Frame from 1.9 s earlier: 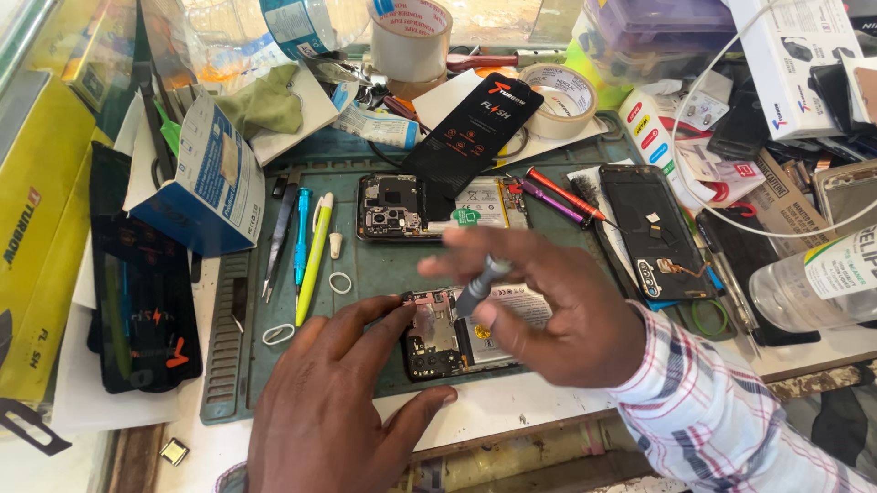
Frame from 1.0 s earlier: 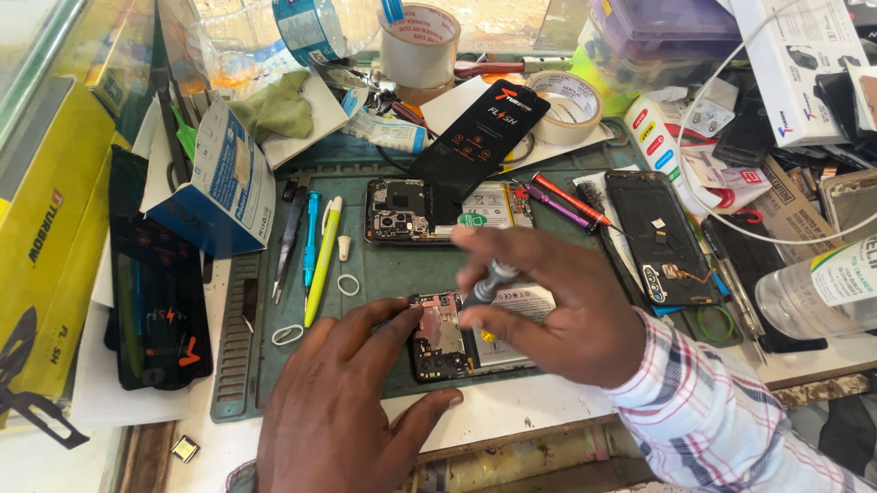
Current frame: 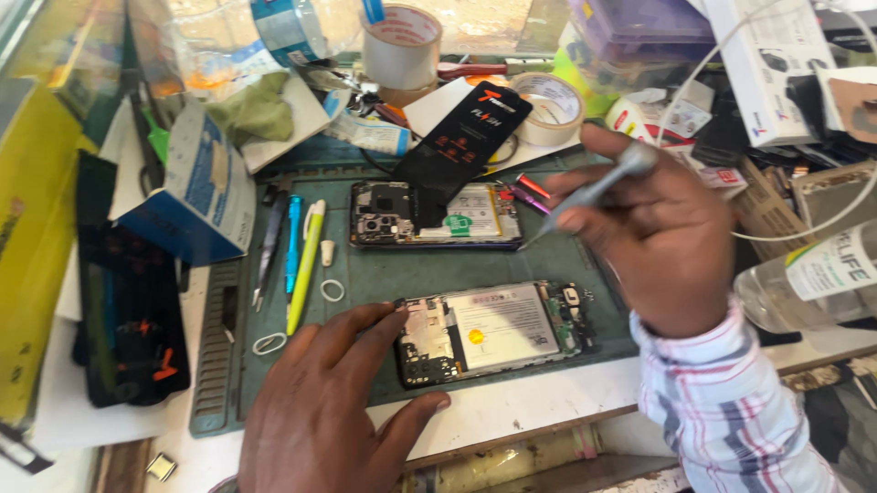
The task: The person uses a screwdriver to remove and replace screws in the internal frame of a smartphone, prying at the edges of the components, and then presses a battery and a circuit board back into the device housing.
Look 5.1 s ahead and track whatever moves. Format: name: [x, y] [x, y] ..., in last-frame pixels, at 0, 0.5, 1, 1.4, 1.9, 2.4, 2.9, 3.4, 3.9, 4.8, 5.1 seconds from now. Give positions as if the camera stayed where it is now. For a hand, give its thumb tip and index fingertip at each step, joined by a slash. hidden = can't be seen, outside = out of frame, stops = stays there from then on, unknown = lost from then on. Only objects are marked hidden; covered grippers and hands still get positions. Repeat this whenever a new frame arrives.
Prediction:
gray precision screwdriver: [592, 192] [600, 202] [590, 211] [592, 210] [695, 254] [644, 284] [623, 291] [614, 292] stops
opened smartphone with white battery and yellow sticker: [491, 331] [489, 336] [491, 334] [491, 335] [490, 333] [462, 327] stops
left hand: [437, 402]/[394, 311] [435, 406]/[396, 302] [437, 406]/[397, 302] [434, 408]/[397, 303] [440, 396]/[410, 285] [392, 375]/[383, 269] [391, 378]/[380, 273] [391, 380]/[383, 271] [390, 382]/[387, 273] [392, 379]/[383, 277] [392, 378]/[382, 279]
right hand: [569, 216]/[592, 132] [583, 214]/[590, 203] [571, 222]/[587, 213] [572, 222]/[585, 210] [673, 269]/[691, 244] [619, 302]/[640, 270] [605, 309]/[623, 276] [596, 312]/[613, 282] [594, 314]/[610, 284] [592, 312]/[603, 283] [593, 313]/[603, 285]

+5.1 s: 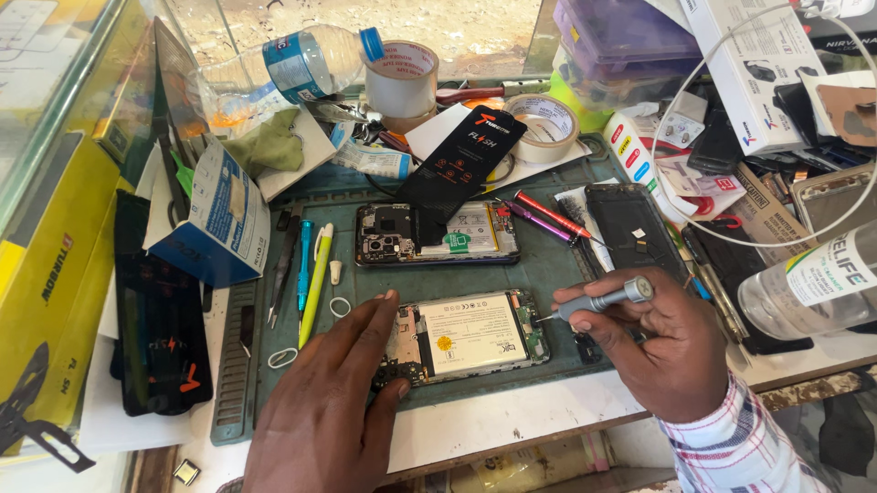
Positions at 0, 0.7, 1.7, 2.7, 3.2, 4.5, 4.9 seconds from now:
gray precision screwdriver: [603, 300] [606, 291] [645, 320] hidden hidden [433, 318] [433, 329]
left hand: [393, 386]/[381, 293] [394, 393]/[380, 298] [395, 390]/[379, 295] [407, 387]/[388, 298] [401, 388]/[381, 299] [370, 385]/[364, 298] [364, 381]/[361, 298]
right hand: [585, 320]/[592, 292] [589, 311]/[598, 280] [630, 353]/[634, 329] outside/[594, 479] outside/[590, 467] [430, 351]/[412, 277] [430, 362]/[412, 290]

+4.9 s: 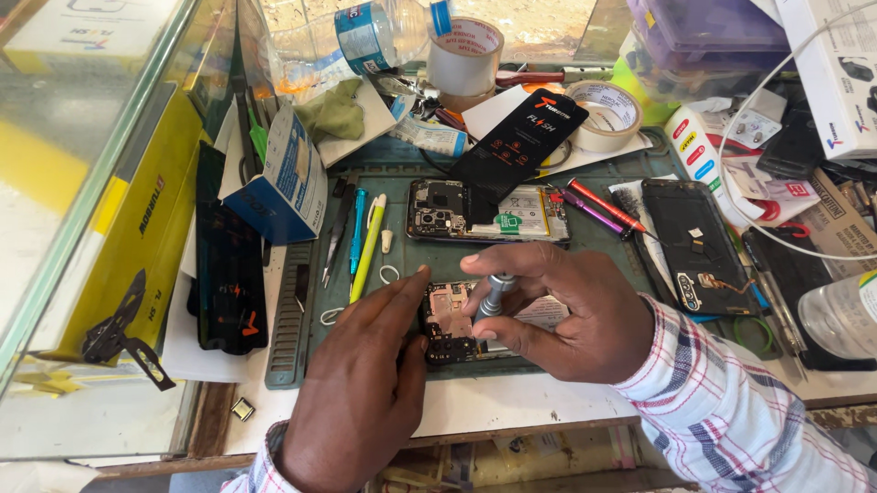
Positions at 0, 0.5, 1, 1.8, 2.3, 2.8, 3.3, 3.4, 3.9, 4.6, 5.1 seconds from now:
gray precision screwdriver: [491, 301] [493, 316] [491, 320] [489, 316] [491, 310] [492, 311] [495, 306] [504, 298] [679, 216] [695, 223] [693, 226]
right hand: [485, 333]/[475, 260] [487, 352]/[476, 290] [498, 342]/[465, 288] [521, 332]/[461, 273] [530, 318]/[466, 271] [502, 350]/[467, 269] [507, 322]/[469, 247] [511, 318]/[481, 235] [665, 238]/[679, 161] [672, 232]/[684, 229] [664, 231]/[686, 224]

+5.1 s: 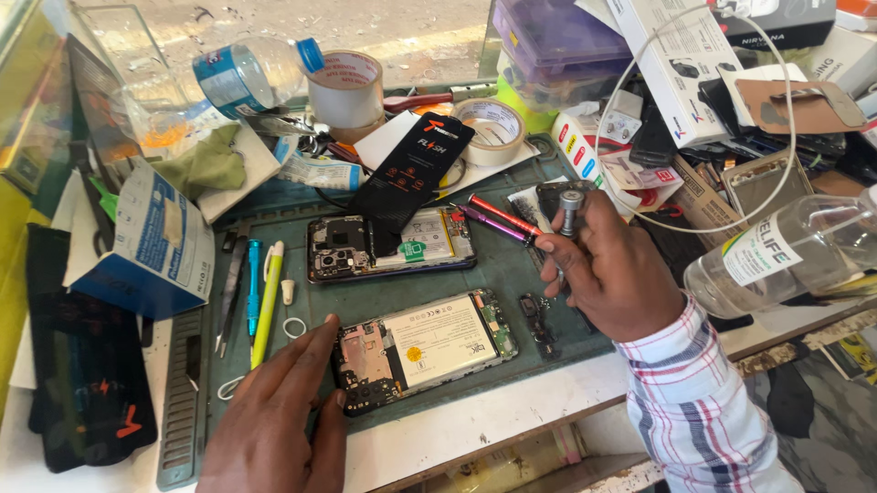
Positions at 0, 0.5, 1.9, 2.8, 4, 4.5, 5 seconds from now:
gray precision screwdriver: [567, 229] [534, 246] [529, 269] [525, 262] [465, 307] [492, 285] [375, 344]
small black phone speaker module: [536, 323] [536, 323] [516, 310] [519, 319] hidden hidden hidden
right hand: [543, 237]/[563, 227] [533, 262]/[545, 266] [533, 288]/[530, 291] [522, 277]/[527, 277] [464, 333]/[453, 315] [465, 327]/[470, 286] [362, 389]/[357, 310]

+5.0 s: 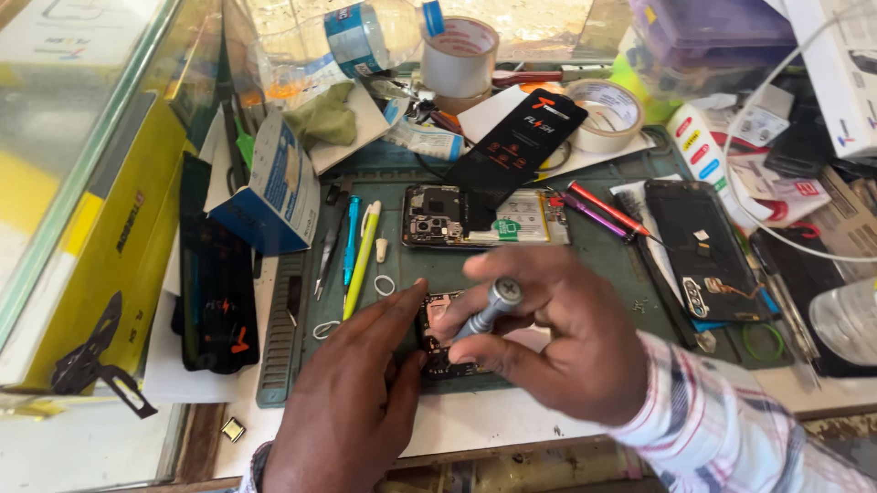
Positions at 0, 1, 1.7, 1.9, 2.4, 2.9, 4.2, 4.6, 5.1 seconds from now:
gray precision screwdriver: [486, 312] [453, 349] [443, 361] [448, 344] [458, 337] [457, 339] [485, 367] outside hidden
opened smartphone with white battery and yellow sticker: [507, 333] [497, 325] [505, 315] [509, 323] [511, 340] [515, 332] [517, 339] [507, 324] [512, 324]
left hand: [415, 364]/[417, 280] [418, 361]/[414, 286] [419, 357]/[418, 299] [417, 364]/[421, 310] [424, 362]/[425, 298] [418, 374]/[424, 315] [422, 362]/[422, 306] [420, 361]/[418, 286] [418, 357]/[421, 285]
right hand: [466, 355]/[474, 275] [436, 392]/[434, 319] [445, 383]/[413, 331] [445, 371]/[411, 313] [449, 367]/[417, 306] [462, 366]/[412, 304] [503, 353]/[428, 297] [487, 393]/[467, 387] outside/[531, 454]

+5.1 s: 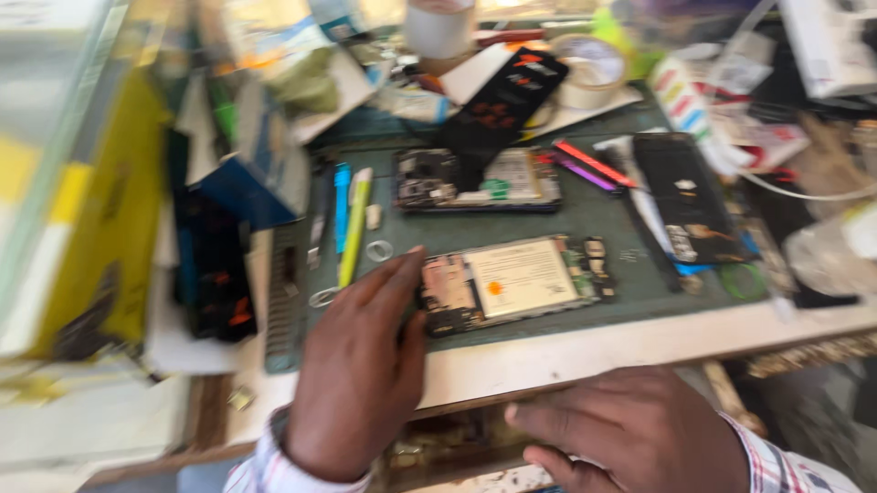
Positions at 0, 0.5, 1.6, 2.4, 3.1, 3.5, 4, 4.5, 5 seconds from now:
right hand: [545, 442]/[527, 406] [640, 325]/[620, 287] [614, 295]/[601, 249] [615, 280]/[604, 254] [609, 284]/[602, 265] [611, 286]/[601, 269] [607, 282]/[598, 262] [611, 289]/[601, 272] [615, 286]/[601, 266]

